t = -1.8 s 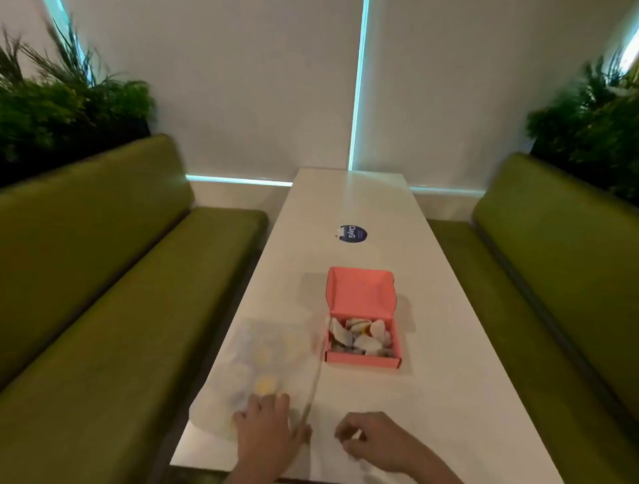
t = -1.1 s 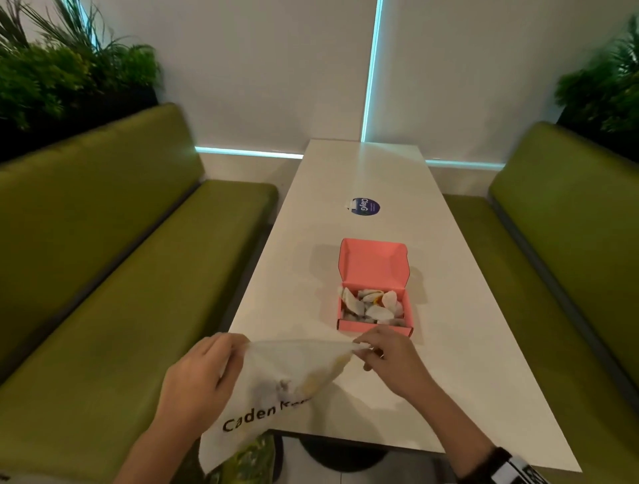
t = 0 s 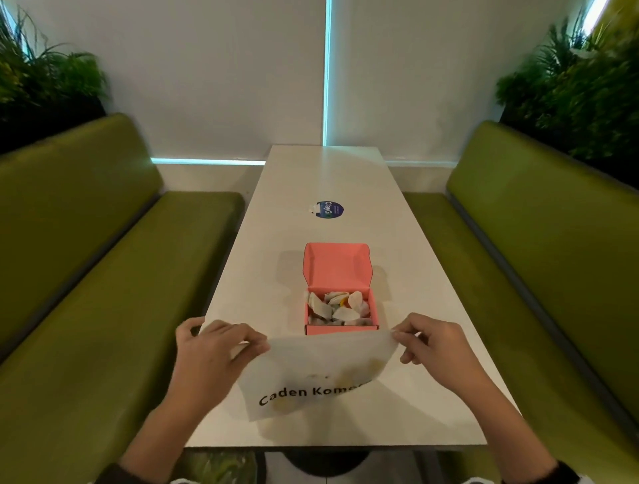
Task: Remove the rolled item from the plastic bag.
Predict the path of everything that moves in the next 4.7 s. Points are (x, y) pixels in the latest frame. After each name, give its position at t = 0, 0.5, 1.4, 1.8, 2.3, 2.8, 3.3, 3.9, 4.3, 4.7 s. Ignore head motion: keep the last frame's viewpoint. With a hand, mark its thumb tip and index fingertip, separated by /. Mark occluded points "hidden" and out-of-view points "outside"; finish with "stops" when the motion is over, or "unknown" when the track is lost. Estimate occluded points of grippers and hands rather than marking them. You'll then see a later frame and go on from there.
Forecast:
translucent plastic zip bag: (312, 371) (316, 372) (327, 387) (320, 396) (329, 401) (332, 401) (295, 363) (248, 348) (238, 363) (238, 363)
bunch of tea bags with yellow tags: hidden hidden hidden (320, 387) (329, 393) (331, 395) (345, 328) (384, 290) (370, 294) (321, 262)
left hand: (266, 337)/(261, 347) (309, 354)/(308, 358) (322, 372)/(314, 363) (312, 379)/(321, 374) (316, 398)/(329, 334) (323, 406)/(332, 340) (292, 369)/(282, 311) (257, 369)/(258, 314) (289, 342)/(271, 321) (270, 282)/(307, 281)
right hand: (396, 334)/(396, 341) (392, 343)/(388, 345) (365, 370)/(363, 341) (377, 422)/(358, 412) (342, 395)/(339, 374) (342, 387)/(337, 380) (361, 334)/(361, 330) (397, 295)/(403, 291) (381, 300)/(385, 294) (334, 267)/(338, 262)

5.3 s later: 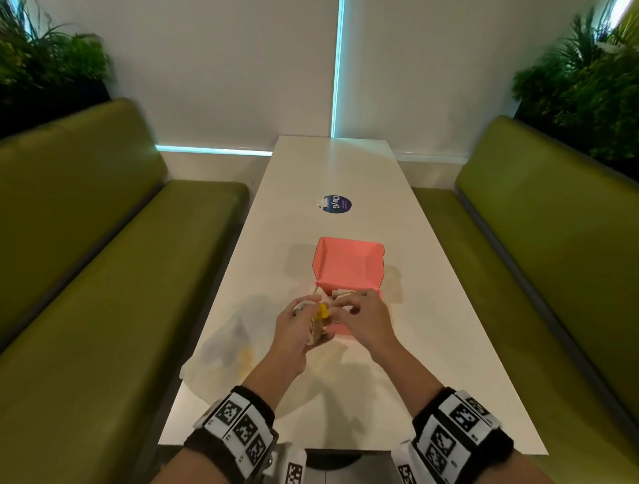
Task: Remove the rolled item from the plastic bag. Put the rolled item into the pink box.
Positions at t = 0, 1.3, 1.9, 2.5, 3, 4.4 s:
pink cardboard box: (348, 286) (393, 355) stops
bunch of tea bags with yellow tags: (316, 315) (338, 374) (334, 377) (360, 375) (338, 374) (346, 338)
white tea bag: hidden hidden hidden (395, 371) (368, 385) (370, 339)
left hand: (320, 307)/(323, 299) (351, 390)/(339, 359) (353, 383)/(343, 369) (383, 381)/(386, 357) (356, 376)/(345, 362) (365, 332)/(362, 340)
right hand: (333, 304)/(333, 302) (361, 390)/(343, 361) (395, 373)/(384, 363) (403, 373)/(398, 357) (416, 375)/(408, 361) (367, 367)/(365, 340)

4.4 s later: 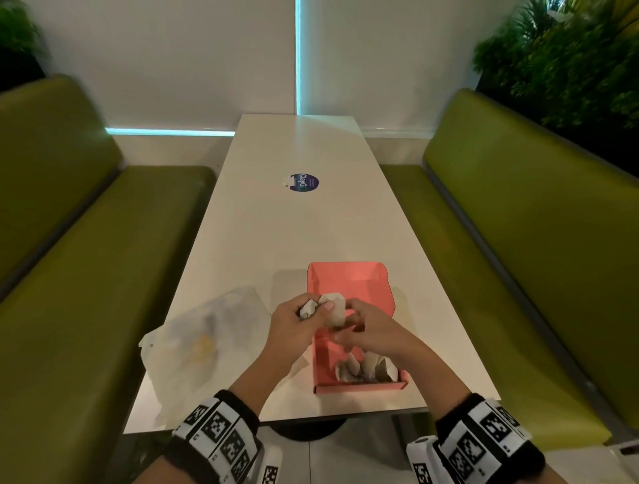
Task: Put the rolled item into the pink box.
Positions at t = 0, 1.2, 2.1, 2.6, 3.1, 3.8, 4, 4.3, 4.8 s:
bunch of tea bags with yellow tags: (309, 309) (317, 329) (319, 334) (312, 333) (298, 346) (295, 342) (295, 338) (316, 330) (317, 332)
white tea bag: (332, 309) (338, 345) (336, 339) (331, 342) (327, 334) (324, 328) stops
left hand: (328, 303)/(325, 311) (342, 330)/(333, 345) (343, 337)/(337, 342) (334, 335)/(325, 347) (317, 352)/(307, 332) (317, 333)/(308, 340) (317, 329)/(312, 338) (343, 329)/(343, 314) (341, 329)/(339, 335)
right hand: (331, 337)/(329, 311) (345, 316)/(344, 327) (338, 327)/(339, 329) (337, 320)/(335, 308) (335, 325)/(330, 325) (348, 345)/(359, 340) (364, 333)/(362, 336) (360, 323)/(357, 322) (348, 321)/(347, 320)

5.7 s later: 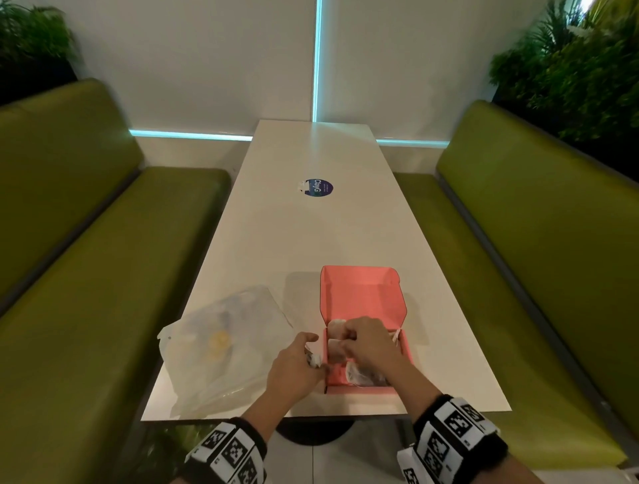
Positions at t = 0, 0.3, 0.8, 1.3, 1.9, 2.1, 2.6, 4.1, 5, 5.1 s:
bunch of tea bags with yellow tags: (313, 359) (313, 360) (314, 360) (312, 341) (319, 329) (329, 336) (317, 322) (322, 340) (313, 366) (314, 366)
white tea bag: (336, 349) (336, 339) stops
white tea bag: hidden hidden (355, 377) (365, 330) (363, 344) (359, 359) (345, 328) (347, 354) (339, 346) (338, 345)
left hand: (330, 365)/(317, 333) (330, 362)/(316, 333) (330, 363)/(316, 336) (335, 338)/(329, 336) (341, 323)/(345, 313) (355, 335)/(359, 319) (341, 316)/(341, 324) (347, 338)/(343, 348) (333, 372)/(316, 343) (333, 372)/(317, 342)
right hand: (345, 342)/(340, 341) (349, 329)/(348, 322) (353, 359)/(348, 362) (373, 341)/(378, 338) (368, 337)/(371, 337) (364, 339)/(365, 336) (346, 355)/(340, 334) (345, 334)/(349, 335) (351, 329)/(344, 319) (358, 327)/(349, 315)

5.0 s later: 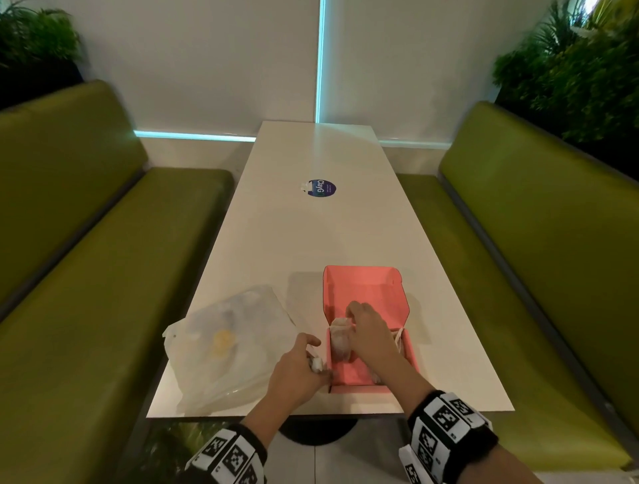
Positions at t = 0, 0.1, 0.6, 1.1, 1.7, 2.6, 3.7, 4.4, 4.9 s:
bunch of tea bags with yellow tags: (316, 364) (317, 364) (317, 364) (316, 360) (313, 347) (326, 344) (317, 365) stops
white tea bag: hidden hidden hidden (372, 337) (377, 321) (353, 340) (343, 356) (339, 350) (340, 350)
left hand: (336, 371)/(319, 342) (336, 370)/(320, 341) (340, 371)/(319, 337) (332, 358)/(330, 349) (331, 343)/(333, 338) (346, 340)/(348, 336) (335, 358)/(318, 337) (336, 360)/(323, 345) (334, 361)/(327, 336)
right hand: (354, 328)/(347, 318) (361, 327)/(352, 314) (333, 360)/(331, 348) (393, 351)/(363, 340) (374, 325)/(373, 328) (361, 343)/(357, 339) (343, 354)/(332, 364) (345, 358)/(341, 360) (341, 356)/(336, 356)

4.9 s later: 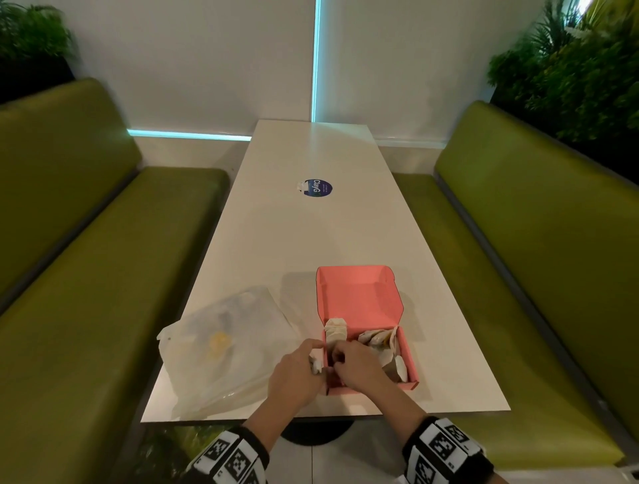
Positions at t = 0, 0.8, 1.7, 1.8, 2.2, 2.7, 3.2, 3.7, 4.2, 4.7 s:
bunch of tea bags with yellow tags: (316, 365) (315, 353) (334, 354) (335, 355) (325, 362) (316, 372) (316, 371) (315, 369) (315, 367) (327, 346)
white tea bag: hidden (392, 309) (351, 339) (348, 341) (353, 341) (340, 359) (338, 359) (340, 364) stops
white tea bag: hidden hidden hidden hidden hidden hidden hidden (383, 341) (409, 304) (373, 339)
left hand: (331, 363)/(324, 338) (332, 349)/(329, 339) (367, 359)/(355, 344) (365, 357)/(355, 353) (350, 362)/(346, 351) (340, 380)/(317, 339) (341, 382)/(321, 342) (339, 382)/(321, 346) (340, 377)/(321, 343) (351, 341)/(350, 316)
right hand: (338, 358)/(333, 358) (394, 300)/(393, 302) (352, 318)/(353, 326) (354, 319)/(350, 326) (361, 338)/(361, 336) (343, 350)/(346, 354) (345, 369)/(333, 367) (396, 344)/(377, 336) (404, 308)/(411, 310) (379, 326)/(382, 324)

